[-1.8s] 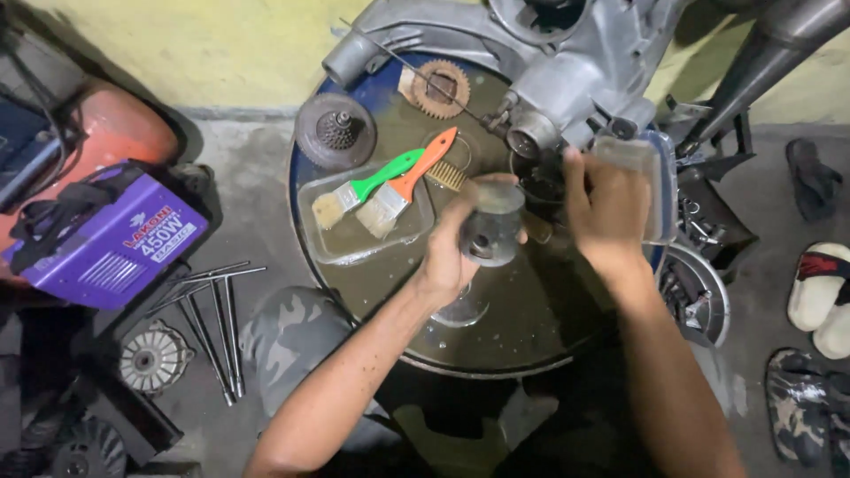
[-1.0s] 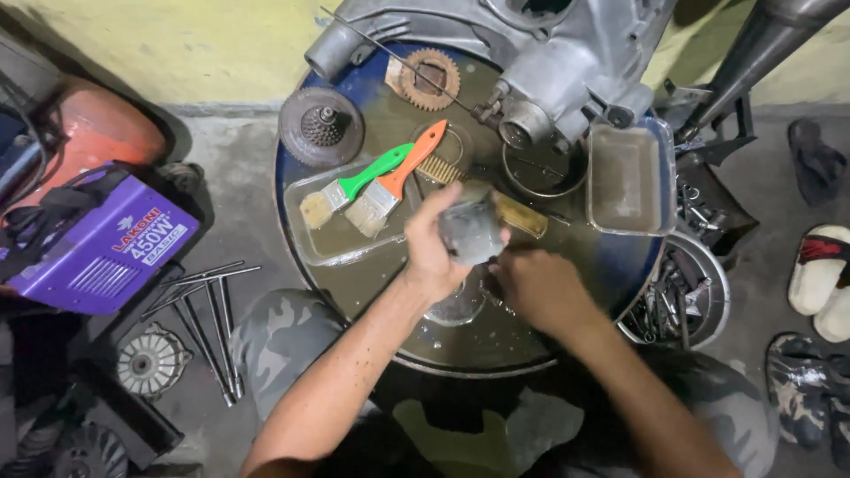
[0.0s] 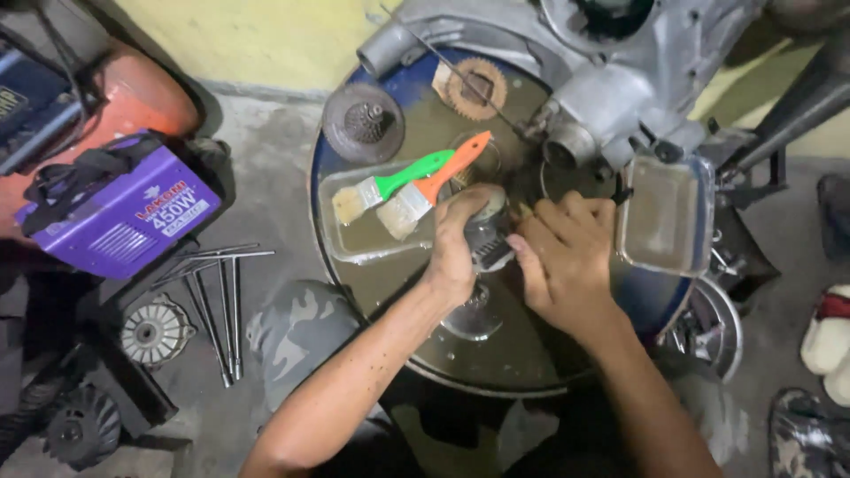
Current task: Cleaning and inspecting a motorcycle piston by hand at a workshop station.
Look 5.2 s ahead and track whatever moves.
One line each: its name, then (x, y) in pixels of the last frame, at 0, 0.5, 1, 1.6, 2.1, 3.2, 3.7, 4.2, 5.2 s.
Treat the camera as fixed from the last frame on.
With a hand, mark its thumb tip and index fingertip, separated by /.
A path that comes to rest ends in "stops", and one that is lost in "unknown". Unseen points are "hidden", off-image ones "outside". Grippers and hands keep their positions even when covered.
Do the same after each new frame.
grey metal piston: (489, 236) (499, 238) (500, 239) (504, 250) (504, 243) (500, 205) (496, 208) (503, 238) (516, 252)
black-handled wire brush: (551, 228) (552, 234) (576, 218) (585, 215) (581, 209) (525, 256) (582, 253) (572, 235) (580, 216)
left hand: (481, 191)/(500, 198) (490, 191)/(507, 201) (490, 182)/(522, 204) (493, 200)/(529, 220) (490, 193)/(528, 216) (477, 153)/(531, 175) (492, 178)/(532, 176) (502, 192)/(523, 205) (506, 207)/(528, 222)
right hand: (513, 237)/(520, 239) (515, 238)/(524, 254) (546, 213)/(551, 232) (566, 208)/(570, 224) (572, 198)/(569, 218) (514, 275)/(520, 277) (575, 264)/(574, 277) (553, 240)/(561, 253) (569, 196)/(573, 222)

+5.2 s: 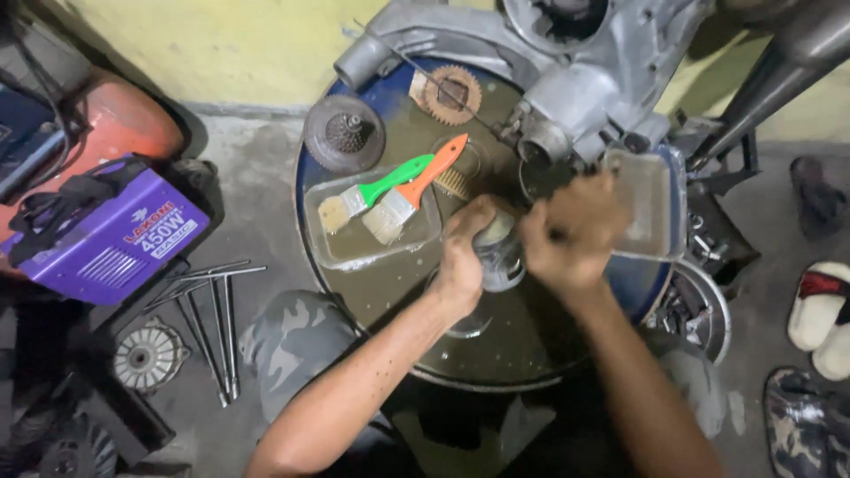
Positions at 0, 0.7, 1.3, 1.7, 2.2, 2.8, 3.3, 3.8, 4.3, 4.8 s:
black-handled wire brush: (555, 212) (562, 212) (557, 216) (556, 224) (569, 215) (572, 216) (589, 215) (565, 217) (561, 222) (549, 231)
right hand: (544, 193)/(548, 218) (552, 190)/(552, 238) (537, 193)/(544, 241) (554, 198)/(551, 245) (552, 186)/(548, 238) (552, 194)/(546, 242) (569, 186)/(559, 238) (561, 192)/(547, 240) (555, 198)/(546, 243) (531, 214)/(530, 252)

